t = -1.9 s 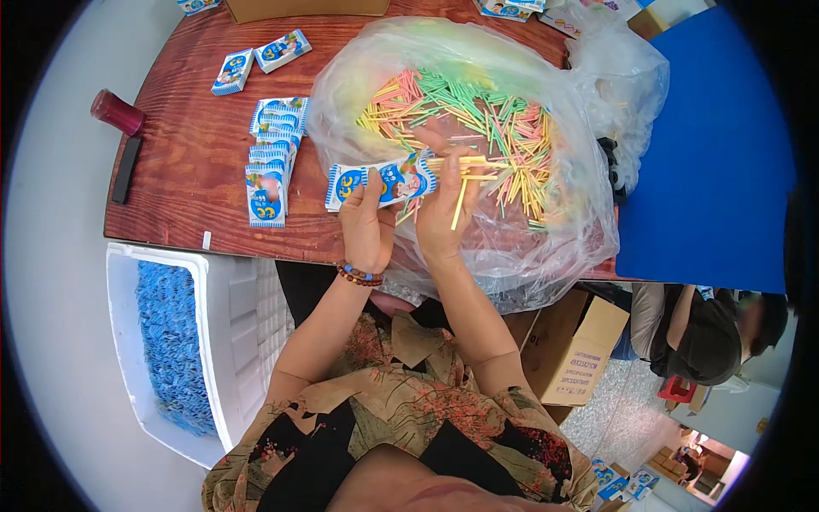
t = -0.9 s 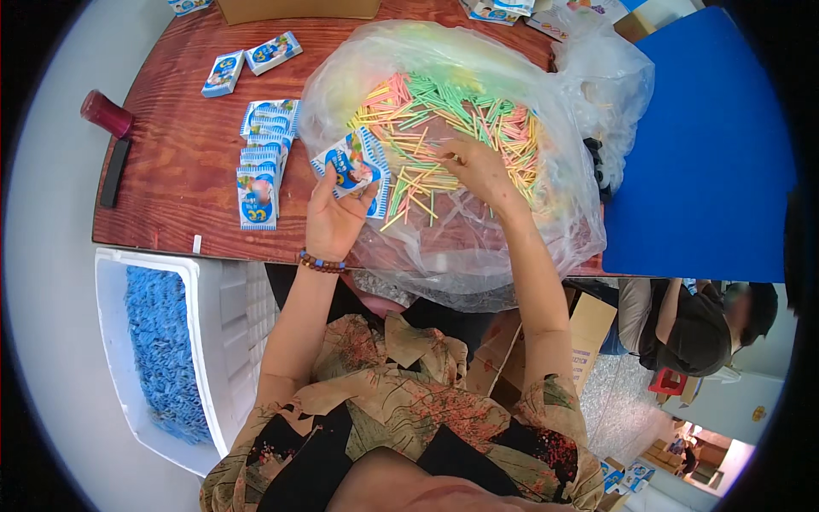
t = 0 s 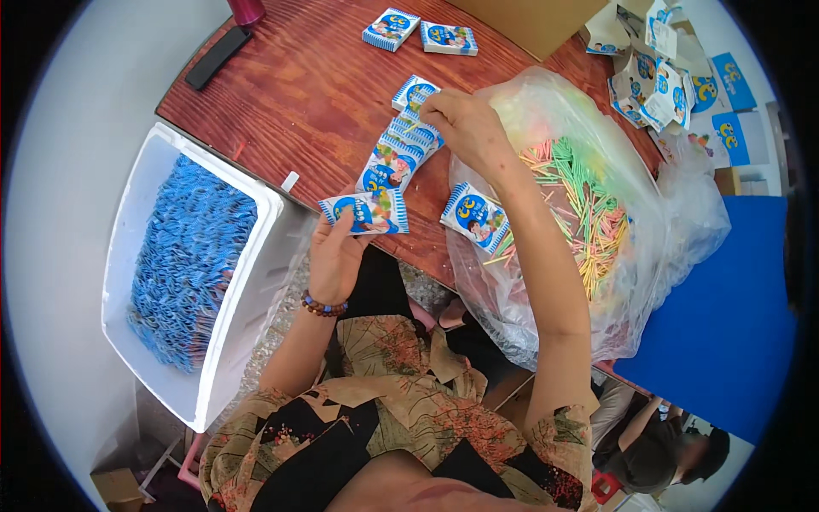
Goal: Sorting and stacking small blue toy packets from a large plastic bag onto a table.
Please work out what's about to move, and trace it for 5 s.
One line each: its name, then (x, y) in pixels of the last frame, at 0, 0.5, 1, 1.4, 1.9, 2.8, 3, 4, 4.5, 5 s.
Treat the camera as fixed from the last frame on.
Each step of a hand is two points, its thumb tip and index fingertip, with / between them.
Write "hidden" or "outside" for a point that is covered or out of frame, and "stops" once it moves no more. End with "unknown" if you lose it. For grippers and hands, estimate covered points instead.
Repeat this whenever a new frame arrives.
blue and white printed packet: (365, 212) (371, 205) (372, 200) (374, 198) (362, 195) (396, 173) (394, 173) (416, 189) stops
blue and white printed packet: (476, 216) (476, 216) (476, 216) (476, 216) (476, 216) (476, 216) (476, 216) (478, 220) (476, 237) (474, 232)
left hand: (347, 208)/(356, 188) (354, 207)/(358, 184) (355, 200)/(356, 179) (355, 200)/(361, 181) (347, 193)/(354, 182) (397, 190)/(368, 140) (400, 181)/(368, 134) (421, 182)/(382, 140) (472, 228)/(474, 219) (459, 214)/(467, 217)
right hand: (430, 116)/(430, 115) (422, 120)/(423, 118) (412, 133)/(414, 131) (400, 138)/(402, 136) (401, 151)/(401, 138) (449, 153)/(448, 142) (489, 175)/(488, 165) (517, 215)/(514, 211) (500, 240)/(500, 237) (530, 254)/(527, 247)

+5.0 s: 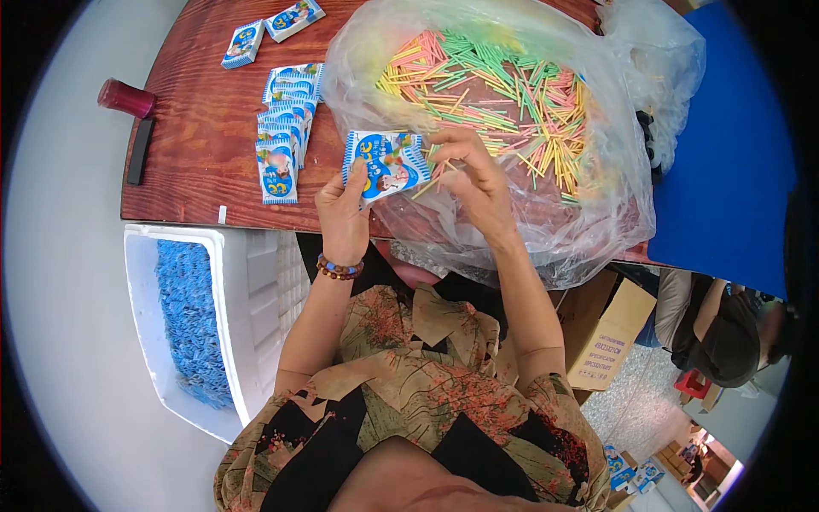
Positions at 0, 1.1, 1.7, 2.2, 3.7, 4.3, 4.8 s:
blue and white printed packet: (389, 173) (380, 182) (380, 184) (383, 184) (419, 160) (417, 160) (396, 146)
bunch of green and pink candy sticks: hidden hidden (480, 109) (499, 111) (489, 138) (474, 136) hidden
left hand: (358, 165)/(372, 163) (352, 172)/(368, 170) (352, 171)/(369, 171) (355, 174)/(370, 173) (387, 149)/(405, 145) (390, 147)/(406, 143) (366, 142)/(384, 137)
right hand: (443, 167)/(438, 161) (466, 126)/(470, 114) (471, 117)/(466, 100) (485, 113)/(483, 109) (493, 128)/(493, 117) (469, 133)/(458, 122) (505, 118)/(498, 112)

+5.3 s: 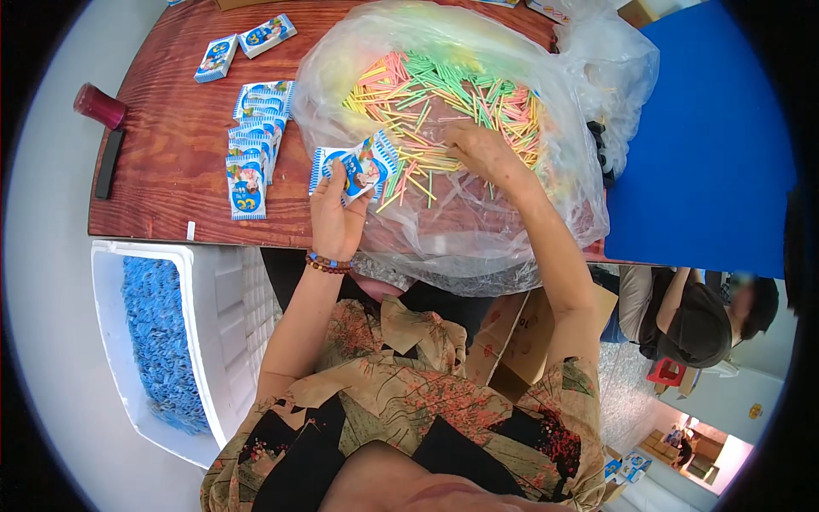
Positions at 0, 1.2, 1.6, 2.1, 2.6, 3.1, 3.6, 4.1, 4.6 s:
blue and white printed packet: (362, 168) (359, 165) (347, 158) (331, 145) (299, 180) (247, 185) (244, 192) stops
blue and white printed packet: (329, 166) (329, 166) (329, 166) (329, 166) (329, 166) (329, 166) (331, 176) (326, 172) (344, 179)
small bunch of pastel candy sticks: (448, 138) (399, 139) hidden hidden hidden hidden hidden hidden hidden
left hand: (336, 164)/(349, 160) (333, 163)/(349, 152) (317, 162)/(335, 144) (316, 156)/(321, 138) (223, 222)/(211, 211) (259, 204)/(232, 188) (252, 201)/(223, 187) (334, 165)/(318, 146) (337, 172)/(338, 161)
right hand: (453, 148)/(451, 144) (389, 154)/(389, 152) (379, 144)/(368, 134) (346, 147)/(344, 129) (306, 178)/(299, 175) (312, 149)/(319, 144) (377, 159)/(387, 148) (382, 146)/(378, 145) (372, 171)/(370, 167)

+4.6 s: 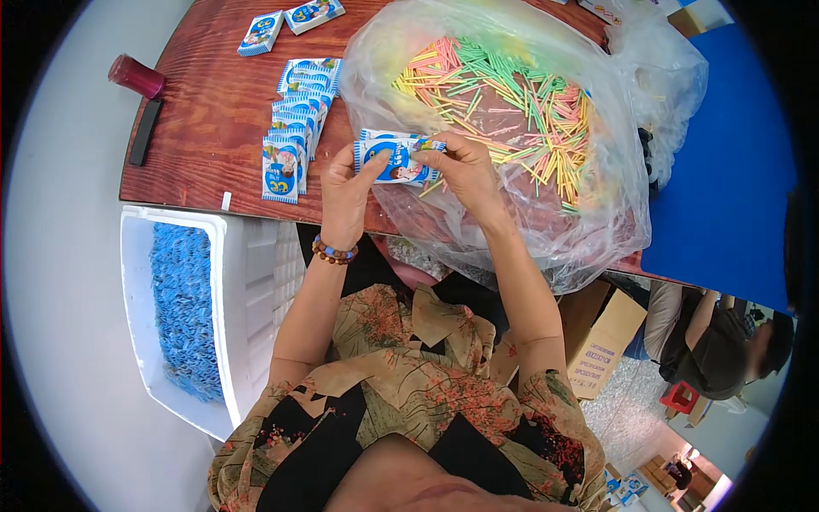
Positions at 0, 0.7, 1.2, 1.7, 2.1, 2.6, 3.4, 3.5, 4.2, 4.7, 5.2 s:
blue and white printed packet: (395, 159) (397, 168) (397, 160) (393, 162) (374, 167) (370, 162) (375, 165) (373, 166) (376, 166) (360, 165) (375, 166)
bunch of pink and yellow candy sticks: hidden hidden (429, 69) (429, 69) (429, 69) (426, 67) (444, 52) (448, 50) (487, 114) (431, 72) (493, 90)
left hand: (382, 154)/(384, 142) (382, 158)/(386, 152) (367, 154)/(384, 157) (362, 159)/(377, 164) (346, 168)/(361, 173) (341, 164)/(357, 168) (347, 165)/(360, 165) (345, 166)/(359, 166) (346, 166)/(358, 166) (335, 166)/(347, 167) (347, 166)/(359, 166)
right hand: (418, 156)/(416, 151) (419, 154)/(415, 152) (455, 155)/(449, 142) (449, 147)/(445, 140) (438, 62)/(441, 56) (424, 57)/(426, 57) (442, 54)/(442, 46) (445, 51)/(443, 47) (472, 115)/(472, 115) (435, 77)/(431, 72) (488, 78)/(478, 75)

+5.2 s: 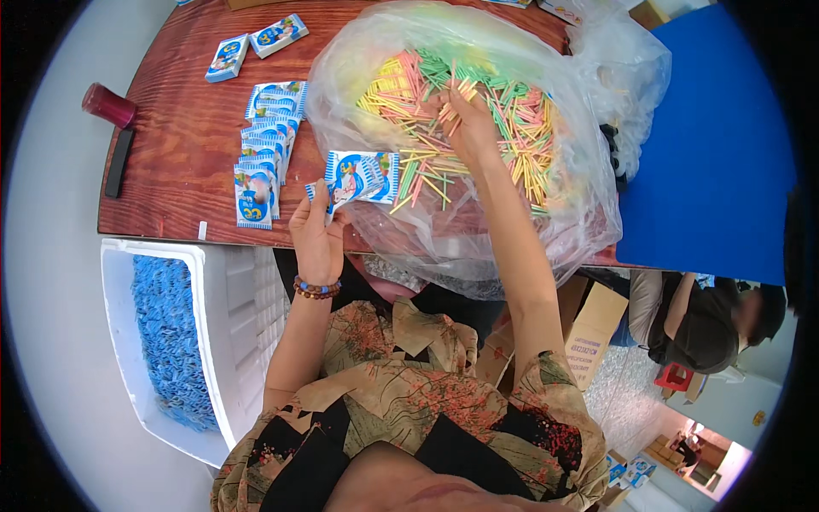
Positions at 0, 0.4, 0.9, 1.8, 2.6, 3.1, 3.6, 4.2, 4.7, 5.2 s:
blue and white printed packet: (346, 187) (369, 180) (438, 135) (372, 154) (374, 161) (369, 165) (369, 145) (301, 166) (252, 205) (254, 206)
bunch of pink and yellow candy sticks: (457, 102) (460, 133) (429, 179) (477, 147) (447, 147) (426, 140) hidden hidden hidden hidden
left hand: (318, 188)/(330, 187) (344, 182)/(355, 183) (408, 121)/(418, 134) (344, 151)/(362, 151) (348, 159)/(363, 160) (347, 159)/(360, 159) (345, 151)/(361, 135) (284, 185)/(285, 162) (241, 242)/(229, 232) (260, 227)/(240, 214)
right hand: (452, 89)/(441, 87) (455, 118)/(443, 123) (411, 169)/(405, 181) (488, 128)/(464, 118) (458, 126)/(436, 110) (433, 121)/(410, 108) (401, 134)/(394, 103) (322, 165)/(317, 161) (262, 191)/(263, 197) (385, 160)/(391, 145)

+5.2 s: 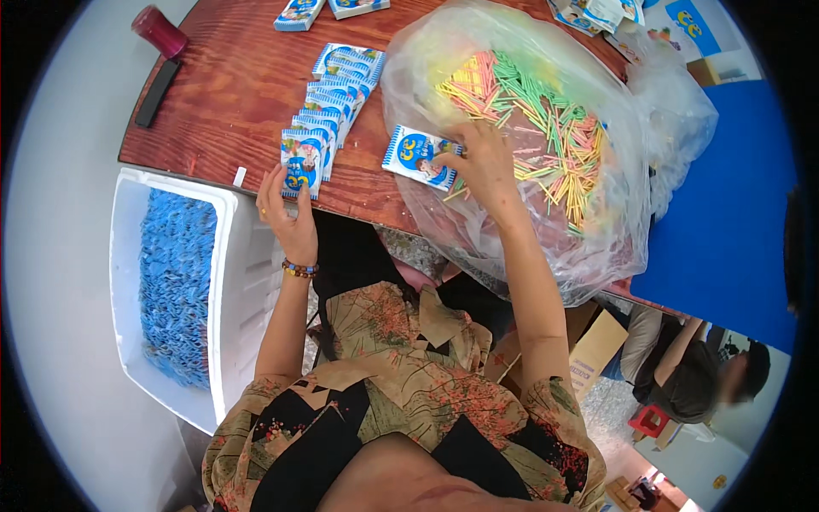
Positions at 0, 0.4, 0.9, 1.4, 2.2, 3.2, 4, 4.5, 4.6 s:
blue and white printed packet: (421, 157) (419, 155) (422, 160) (414, 174) (413, 170) (393, 182) (385, 168) (406, 169) (406, 168)
bunch of pink and yellow candy sticks: hidden hidden hidden (480, 101) (480, 101) (467, 99) (523, 117) (521, 124) (507, 123)
left hand: (304, 188)/(285, 170) (314, 192)/(297, 172) (411, 149)/(412, 140) (406, 164)/(408, 156) (390, 154)/(405, 157) (370, 165)/(386, 167) (364, 155)/(381, 160) (385, 158)/(398, 159) (387, 159)/(400, 159)
right hand: (447, 149)/(456, 136) (448, 144)/(451, 142) (448, 161)/(445, 155) (447, 173)/(442, 169) (476, 175)/(471, 165) (467, 105)/(472, 95) (507, 114)/(499, 115) (507, 121)/(503, 126) (497, 123)/(497, 127)

